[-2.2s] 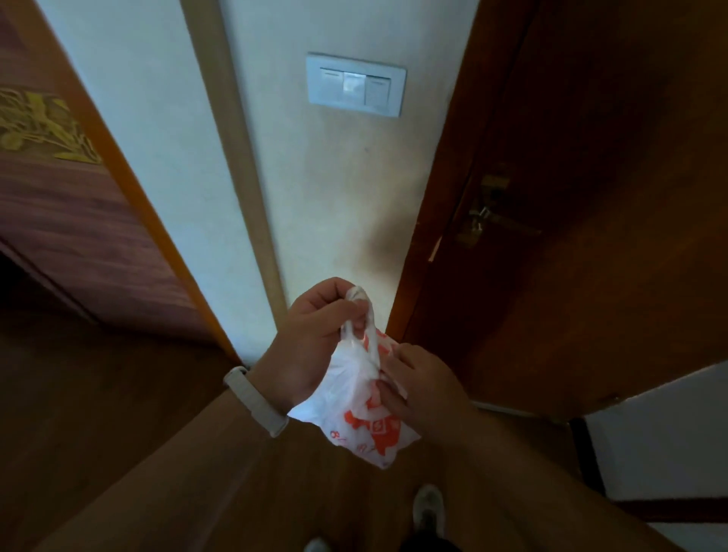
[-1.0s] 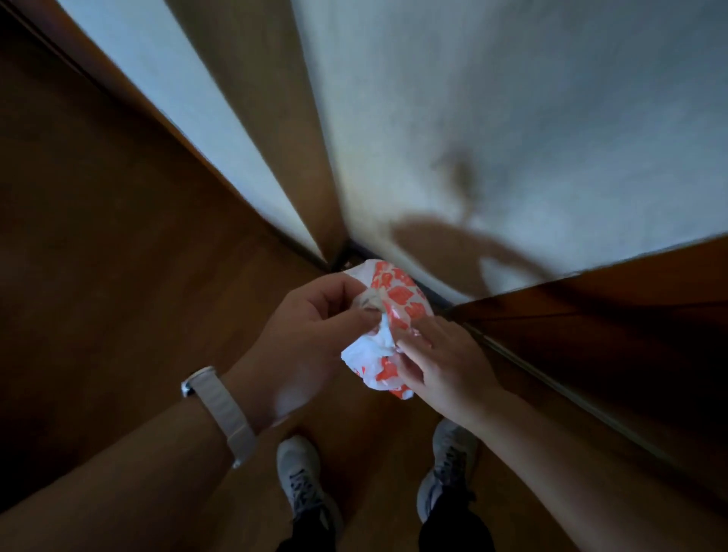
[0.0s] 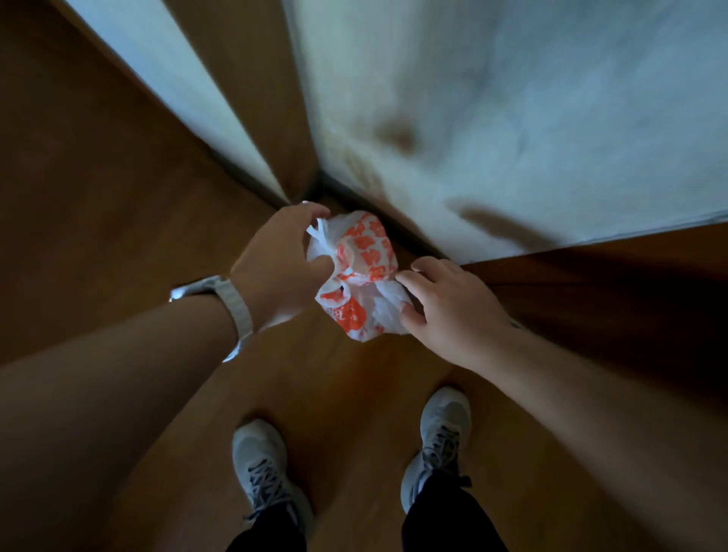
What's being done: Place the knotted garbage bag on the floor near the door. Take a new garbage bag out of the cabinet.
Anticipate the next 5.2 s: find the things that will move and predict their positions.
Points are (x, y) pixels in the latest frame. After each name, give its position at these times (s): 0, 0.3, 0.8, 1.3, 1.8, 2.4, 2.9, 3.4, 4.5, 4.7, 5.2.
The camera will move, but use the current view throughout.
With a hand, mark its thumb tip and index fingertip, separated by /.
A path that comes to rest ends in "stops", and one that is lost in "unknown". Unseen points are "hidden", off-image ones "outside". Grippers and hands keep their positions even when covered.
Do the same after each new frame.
white knotted garbage bag with red print: (358, 274) (354, 289) (354, 289) (354, 289) (354, 289) (354, 289) hidden hidden hidden hidden hidden
left hand: (330, 256)/(329, 211) (288, 262)/(295, 214) unknown
right hand: (404, 306)/(402, 282) (387, 277)/(398, 233) unknown

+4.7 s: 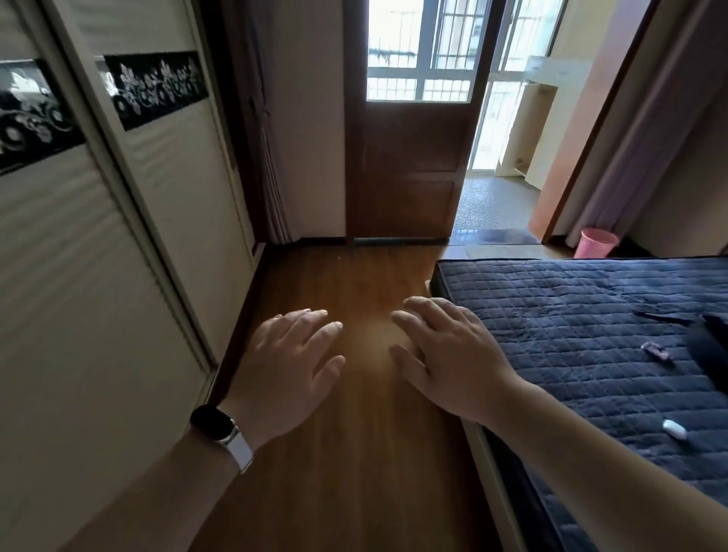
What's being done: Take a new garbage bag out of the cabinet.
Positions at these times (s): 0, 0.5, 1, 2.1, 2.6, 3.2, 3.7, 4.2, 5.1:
white sliding cabinet door with black floral band: (171, 171) (171, 171) (171, 171) (171, 171) (171, 171) (123, 97) (123, 94) (143, 92) (168, 74)
left hand: (339, 359)/(334, 331) (271, 281)/(266, 262) (299, 201)/(292, 190) (200, 156)/(193, 148) (136, 124)/(124, 114) (102, 92)/(86, 68) (104, 94)/(86, 67) (114, 94)/(99, 66) (149, 85)/(138, 62)
right hand: (395, 345)/(397, 319) (314, 270)/(316, 254) (329, 193)/(326, 184) (226, 144)/(221, 138) (180, 137)/(171, 130) (133, 88)/(119, 74) (113, 90)/(101, 67) (121, 89)/(109, 65) (154, 82)/(146, 63)

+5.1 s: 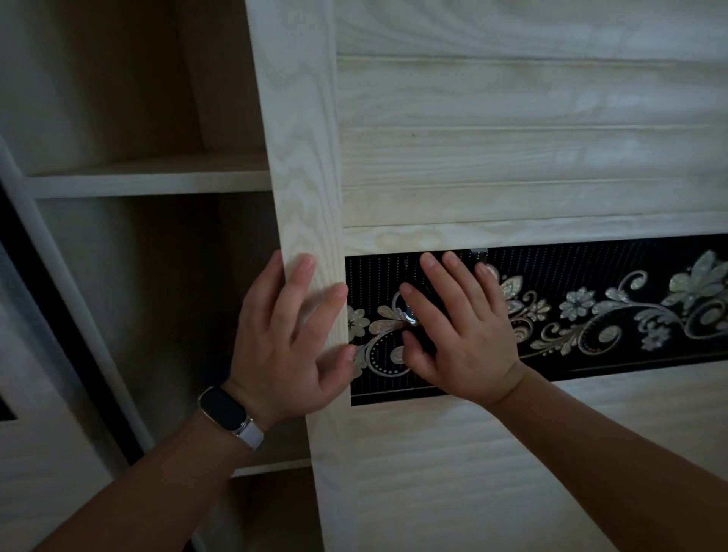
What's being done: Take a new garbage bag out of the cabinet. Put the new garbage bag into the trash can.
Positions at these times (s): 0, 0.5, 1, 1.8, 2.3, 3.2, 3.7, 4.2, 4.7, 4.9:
white sliding cabinet door with black floral band: (523, 296) (612, 292) (640, 303) (477, 415) stops
blue plastic garbage bag: hidden (268, 366) (268, 366) (268, 366) (268, 366) (269, 373) (178, 416) outside hidden hidden
left hand: (352, 334)/(339, 275) (429, 327)/(426, 268) (430, 333)/(438, 278) (254, 450)/(250, 413) (244, 466)/(221, 427) (235, 426)/(229, 438) (210, 474)/(193, 490) outside unknown
right hand: (406, 319)/(405, 272) (477, 313)/(482, 268) (492, 322)/(497, 280) (308, 451)/(328, 407) (331, 448)/(361, 408) (325, 446)/(329, 456) (284, 510)/(286, 508) outside unknown

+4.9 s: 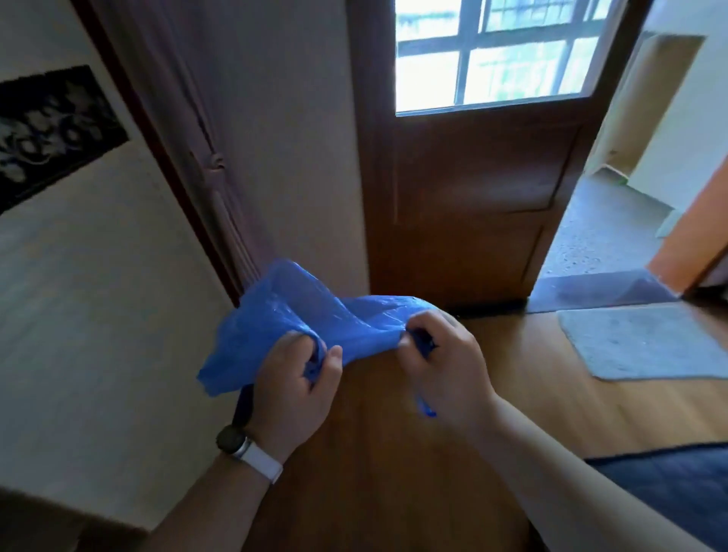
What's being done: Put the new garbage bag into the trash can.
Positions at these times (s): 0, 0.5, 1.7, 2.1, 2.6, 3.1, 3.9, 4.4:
blue plastic garbage bag: (309, 324) (525, 279) (634, 151) outside outside outside outside outside
left hand: (335, 343)/(315, 368) (493, 284)/(470, 299) (616, 163)/(603, 173) outside/(723, 158) outside outside outside outside
right hand: (406, 333)/(407, 336) (568, 309)/(569, 313) (677, 192)/(673, 198) outside outside outside outside outside

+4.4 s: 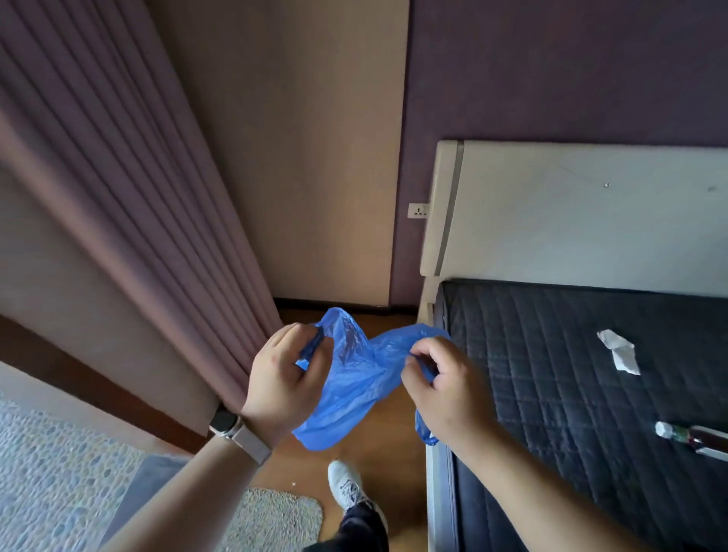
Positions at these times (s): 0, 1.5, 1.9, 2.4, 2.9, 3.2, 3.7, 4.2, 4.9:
blue plastic garbage bag: (355, 376) (244, 265) (259, 293) (262, 341) (275, 371) (281, 382) (292, 383) stops
left hand: (319, 335)/(308, 356) (218, 275)/(222, 279) (239, 302)/(242, 308) (245, 365)/(248, 368) (269, 398)/(274, 401) (273, 409)/(278, 414) (291, 421)/(284, 431) (310, 397)/(305, 400) (296, 415)/(299, 412)
right hand: (414, 357)/(413, 362) (260, 247)/(261, 249) (267, 272)/(270, 275) (277, 321)/(278, 322) (285, 358)/(287, 357) (286, 369)/(287, 368) (304, 360)/(305, 358) (301, 354)/(303, 352) (308, 374)/(305, 372)

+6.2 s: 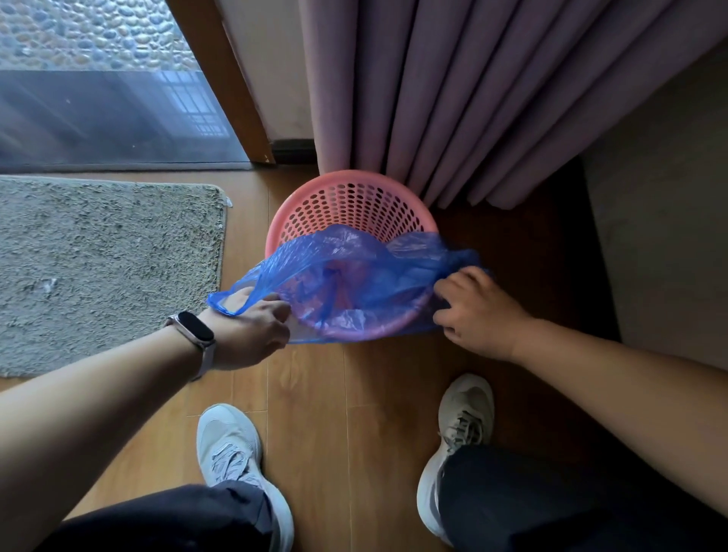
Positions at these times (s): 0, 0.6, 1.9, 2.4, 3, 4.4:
blue plastic garbage bag: (353, 285) (351, 273) (349, 264) stops
left hand: (283, 338)/(274, 346) (307, 282)/(292, 250) (303, 216)/(298, 218) (328, 212)/(335, 186) (332, 187)/(325, 183) (288, 334)/(298, 334)
right hand: (454, 337)/(453, 330) (430, 283)/(440, 251) (407, 230)/(407, 238) (383, 216)/(382, 199) (393, 204)/(400, 196) (416, 337)/(414, 326)

